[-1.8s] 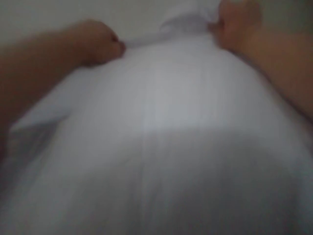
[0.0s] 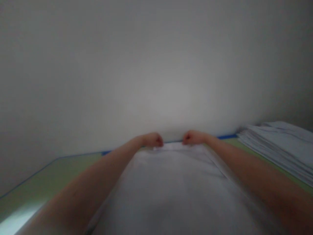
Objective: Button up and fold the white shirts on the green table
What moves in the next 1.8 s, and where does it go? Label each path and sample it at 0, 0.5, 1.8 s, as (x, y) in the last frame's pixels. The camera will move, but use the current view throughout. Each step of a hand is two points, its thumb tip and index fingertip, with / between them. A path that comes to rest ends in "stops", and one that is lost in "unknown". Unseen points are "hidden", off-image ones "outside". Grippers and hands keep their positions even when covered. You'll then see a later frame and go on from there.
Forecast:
white collared shirt: (176, 193) (174, 190) (181, 199)
left hand: (162, 146)/(160, 148) (157, 145)/(157, 144) (178, 141)/(174, 143)
right hand: (184, 145)/(186, 146) (186, 146)/(187, 145) (193, 155)/(185, 137)

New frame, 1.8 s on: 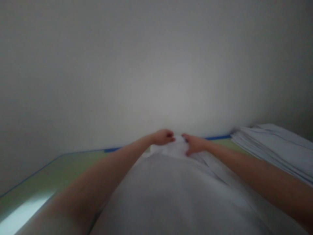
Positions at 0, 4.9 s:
white collared shirt: (176, 193) outside
left hand: (175, 140)/(171, 142) outside
right hand: (188, 153)/(182, 137) (219, 170)/(220, 170)

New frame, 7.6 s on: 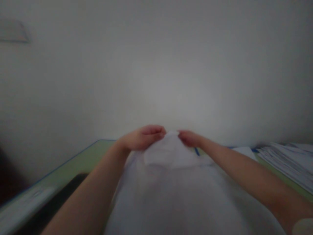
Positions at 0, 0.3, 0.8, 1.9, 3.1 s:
white collared shirt: (176, 189) (175, 186) (179, 190) (194, 195) (193, 196)
left hand: (165, 137)/(164, 141) (154, 134)/(152, 138) (161, 143)/(164, 133) (162, 138)/(158, 136) (144, 157)/(147, 156)

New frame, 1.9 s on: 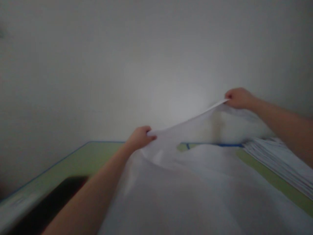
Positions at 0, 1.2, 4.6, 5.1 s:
white collared shirt: (186, 189) (186, 193) (186, 191) (190, 196)
left hand: (155, 137)/(151, 136) (137, 158)/(140, 156) unknown
right hand: (225, 103)/(229, 104) (223, 154)/(213, 146) (237, 150)/(236, 148) (186, 171)/(183, 158)

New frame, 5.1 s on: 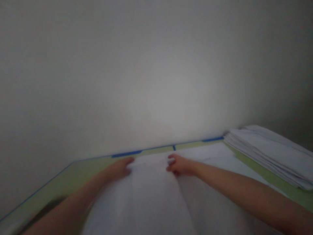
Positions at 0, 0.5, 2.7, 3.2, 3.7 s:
white collared shirt: (176, 195) (178, 201) (175, 195) (176, 194) (175, 191)
left hand: (128, 172)/(133, 161) (130, 170)/(131, 162) (116, 164)/(121, 160) (117, 169)/(125, 160) (117, 173)/(125, 167)
right hand: (168, 172)/(167, 160) (162, 189)/(163, 186) unknown

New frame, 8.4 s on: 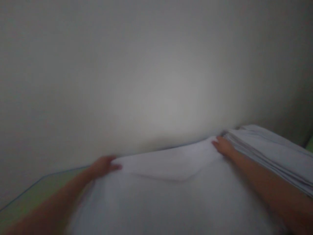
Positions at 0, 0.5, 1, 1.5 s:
left hand: (121, 166)/(119, 163) (123, 172)/(130, 162) (129, 164)/(133, 162) (125, 169)/(131, 165)
right hand: (214, 142)/(216, 140) (213, 158)/(206, 149) unknown

